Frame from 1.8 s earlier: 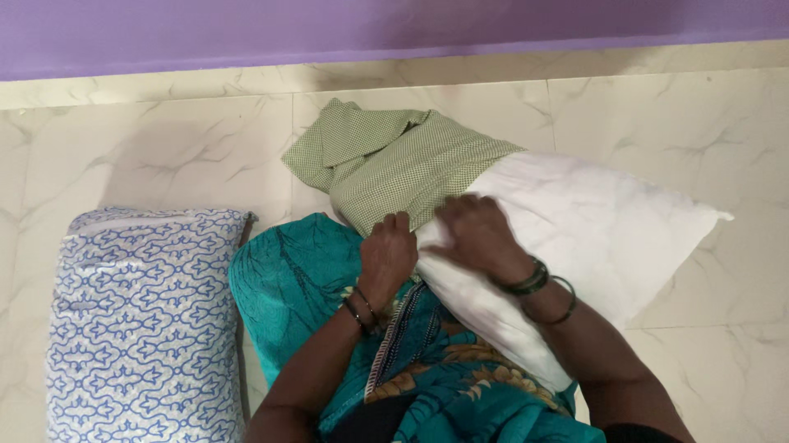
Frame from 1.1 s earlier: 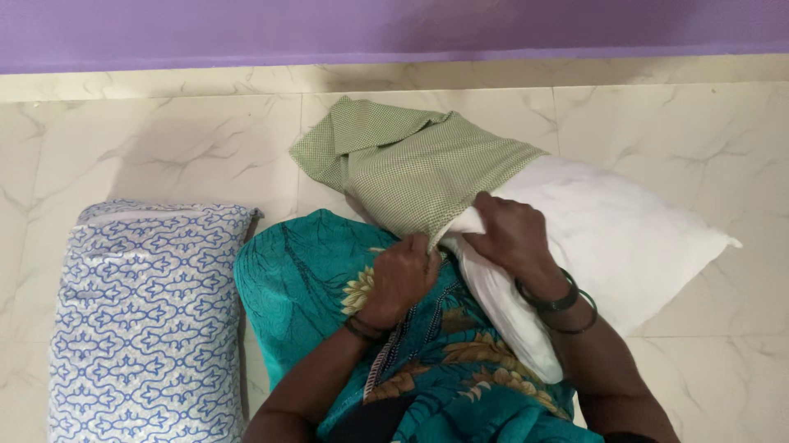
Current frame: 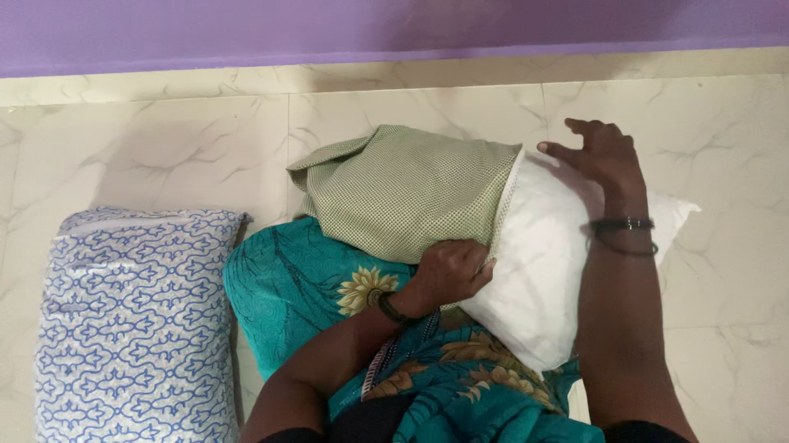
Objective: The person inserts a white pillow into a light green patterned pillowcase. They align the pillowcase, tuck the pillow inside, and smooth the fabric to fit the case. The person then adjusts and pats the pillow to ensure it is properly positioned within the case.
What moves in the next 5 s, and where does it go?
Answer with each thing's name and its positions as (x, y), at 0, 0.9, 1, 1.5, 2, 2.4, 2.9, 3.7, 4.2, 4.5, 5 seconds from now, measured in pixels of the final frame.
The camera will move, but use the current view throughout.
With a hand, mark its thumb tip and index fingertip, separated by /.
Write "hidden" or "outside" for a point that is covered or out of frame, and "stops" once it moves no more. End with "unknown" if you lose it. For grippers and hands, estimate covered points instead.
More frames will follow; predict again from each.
white pillow: (549, 252) (529, 297) (528, 305) (641, 288) (525, 253) (562, 235) (511, 200) (505, 217) (502, 224) (478, 207) (366, 289)
light green checked pillowcase: (407, 197) (357, 158) (349, 161) (429, 226) (426, 159) (427, 160) (404, 156) (362, 205) (362, 200) (347, 186) (389, 145)
left hand: (491, 262)/(476, 261) (469, 215)/(447, 151) (461, 210)/(447, 173) (604, 373)/(609, 339) (466, 237)/(470, 194) (433, 263)/(422, 259) (453, 236)/(420, 224) (515, 374)/(499, 351) (488, 319)/(469, 315) (462, 252)/(442, 257) (416, 222)/(419, 145)
right hand: (538, 155)/(565, 136) (463, 308)/(450, 277) (457, 322)/(435, 296) (505, 296)/(500, 278) (536, 186)/(552, 167) (469, 304)/(458, 245) (538, 186)/(537, 149) (438, 266)/(423, 243) (528, 177)/(568, 162) (505, 174)/(511, 159) (396, 370)/(370, 337)

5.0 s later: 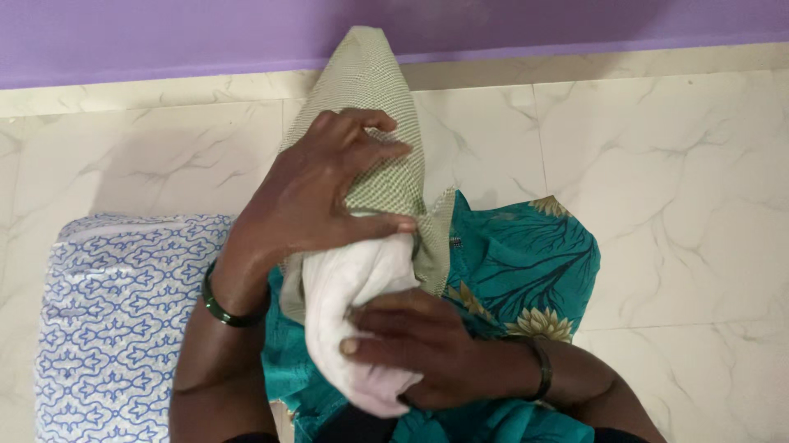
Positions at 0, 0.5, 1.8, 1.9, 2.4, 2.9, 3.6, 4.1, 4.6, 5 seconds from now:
white pillow: (351, 289) (370, 352) (479, 280) (492, 275) (481, 267) (579, 310) (413, 273) (384, 299) (352, 295) (384, 253)
light green checked pillowcase: (370, 148) (315, 152) (484, 197) (483, 199) (483, 194) (464, 222) (372, 204) (367, 221) (393, 221) (414, 204)
left hand: (399, 222)/(399, 146) (386, 260)/(391, 225) (417, 272)/(411, 258) (432, 273)/(424, 260) (428, 264)/(418, 252) (528, 359)/(505, 344) (291, 290)/(294, 310) (316, 307)/(284, 281) (439, 320)/(438, 296) (484, 245)/(490, 216)
right hand: (382, 368)/(354, 335) (388, 374)/(385, 335) (475, 323)/(484, 292) (462, 326)/(457, 291) (505, 270)/(509, 249) (488, 279)/(501, 250) (466, 242)/(490, 230) (461, 258)/(466, 241) (447, 384)/(471, 376) (445, 418)/(467, 399)

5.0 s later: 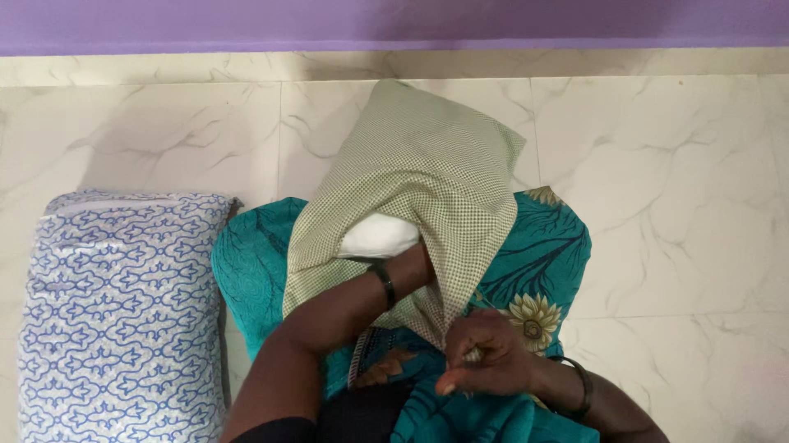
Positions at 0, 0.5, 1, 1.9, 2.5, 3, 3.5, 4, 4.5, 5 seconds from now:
white pillow: (380, 236) (355, 259) (359, 255) (394, 280) (486, 266) (451, 258) (420, 251) (393, 244) (398, 281) (383, 286)
light green checked pillowcase: (413, 185) (428, 197) (424, 192) (457, 203) (465, 185) (471, 208) (406, 192) (396, 181) (419, 206) (425, 209)
left hand: (479, 230)/(486, 202) (446, 313)/(455, 285) (444, 295)/(452, 266) (481, 298)/(499, 277) (405, 263)/(388, 238) (436, 312)/(435, 297) (490, 344)/(469, 327) (313, 234)/(312, 252) (346, 241)/(324, 268) (343, 214)/(337, 234)
right hand: (441, 388)/(462, 371) (443, 324)/(459, 264) (446, 321)/(442, 317) (643, 274)/(651, 275) (454, 317)/(454, 298) (431, 290)/(424, 266) (382, 244)/(380, 223) (441, 221)/(441, 198) (492, 288)/(501, 249) (441, 291)/(439, 266)

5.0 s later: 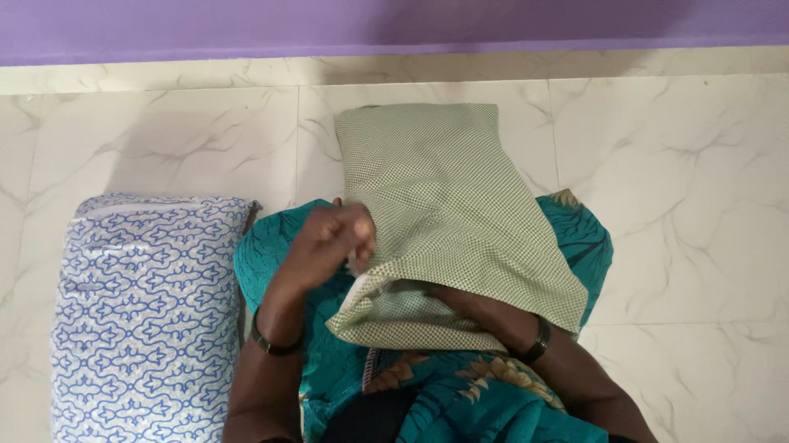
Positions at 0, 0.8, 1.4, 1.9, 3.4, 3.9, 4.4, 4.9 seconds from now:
white pillow: (401, 292) (375, 334) (426, 304) (397, 295) (456, 336) (499, 245) (496, 275) (404, 277)
light green checked pillowcase: (444, 215) (445, 223) (435, 210) (431, 203) (442, 226) (481, 188) (484, 211) (452, 193)
left hand: (364, 222)/(358, 241) (380, 169)/(353, 161) (388, 154)/(384, 138) (493, 321)/(508, 275) (368, 312)/(358, 225) (384, 240)/(373, 184) (406, 223)/(402, 178) (432, 321)/(437, 302)
right hand: (459, 298)/(457, 273) (398, 330)/(388, 314) (534, 299)/(548, 287) (555, 296)/(548, 296) (509, 347)/(521, 257) (636, 246)/(662, 216) (445, 338)/(438, 281) (452, 291)/(448, 246)

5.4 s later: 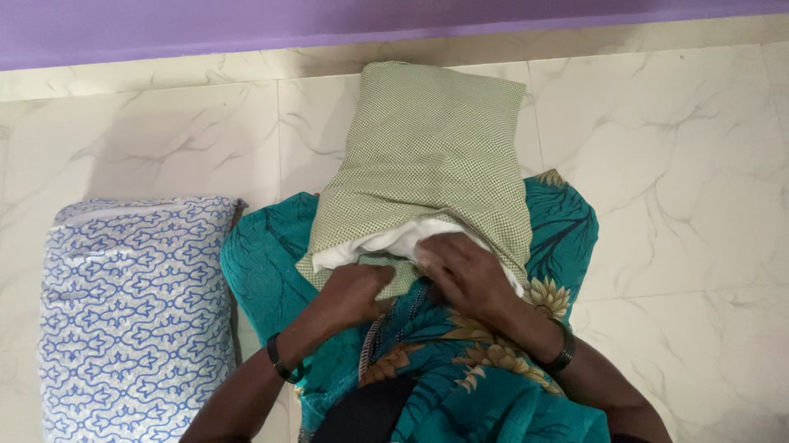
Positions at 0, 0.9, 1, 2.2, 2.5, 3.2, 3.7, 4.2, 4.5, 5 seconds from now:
white pillow: (401, 240) (521, 283) (488, 291) (687, 138) hidden hidden hidden hidden hidden hidden
light green checked pillowcase: (425, 166) (447, 217) (439, 214) (517, 201) (507, 197) (508, 189) (498, 200) (508, 186) (512, 168) (479, 153)
left hand: (384, 298)/(387, 278) (371, 266)/(367, 231) (399, 295)/(405, 244) (507, 288)/(524, 277) (346, 135)/(346, 131) (340, 126)/(343, 142) (336, 154)/(323, 155) (351, 169)/(337, 124) (364, 150)/(334, 103) (290, 111)/(290, 114)
right hand: (422, 274)/(416, 243) (549, 266)/(575, 208) (529, 283)/(531, 220) (663, 175)/(667, 164) (603, 272)/(621, 252) (559, 287)/(614, 272) (609, 284)/(637, 274) (598, 268)/(652, 254) (653, 216)/(684, 209) (687, 150)/(688, 157)

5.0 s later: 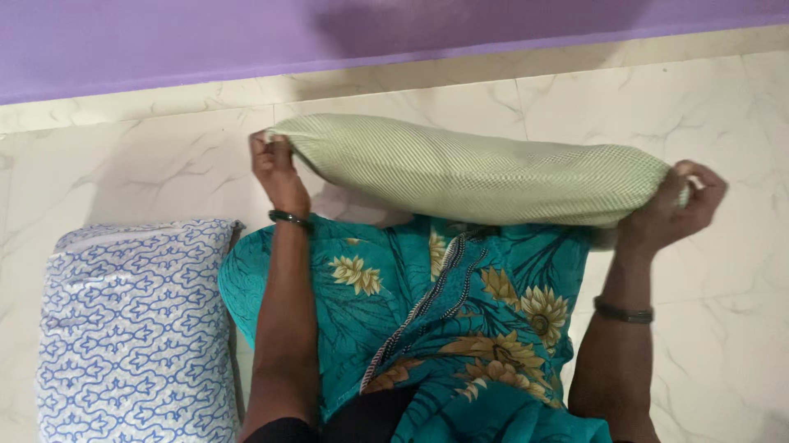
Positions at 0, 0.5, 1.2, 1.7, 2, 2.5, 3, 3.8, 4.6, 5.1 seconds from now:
light green checked pillowcase: (469, 172) (418, 129) (410, 123) (416, 136) (417, 139) (413, 132) (414, 140) (397, 129) (369, 145) (366, 147)
left hand: (286, 136)/(285, 139) (265, 143)/(280, 158) (291, 149)/(309, 158) (276, 138)/(279, 157) (275, 141)/(269, 143) (297, 158)/(285, 117) (247, 120)/(248, 129) (300, 145)/(285, 172) (245, 149)/(228, 159) (378, 169)/(343, 135)
right hand: (672, 163)/(674, 170) (572, 101)/(577, 98) (517, 138)/(520, 150) (552, 125)/(555, 132) (571, 127)/(559, 130) (515, 147)/(553, 115) (587, 107)/(587, 114) (493, 143)/(513, 140) (483, 168)/(489, 151) (486, 171)/(491, 159)

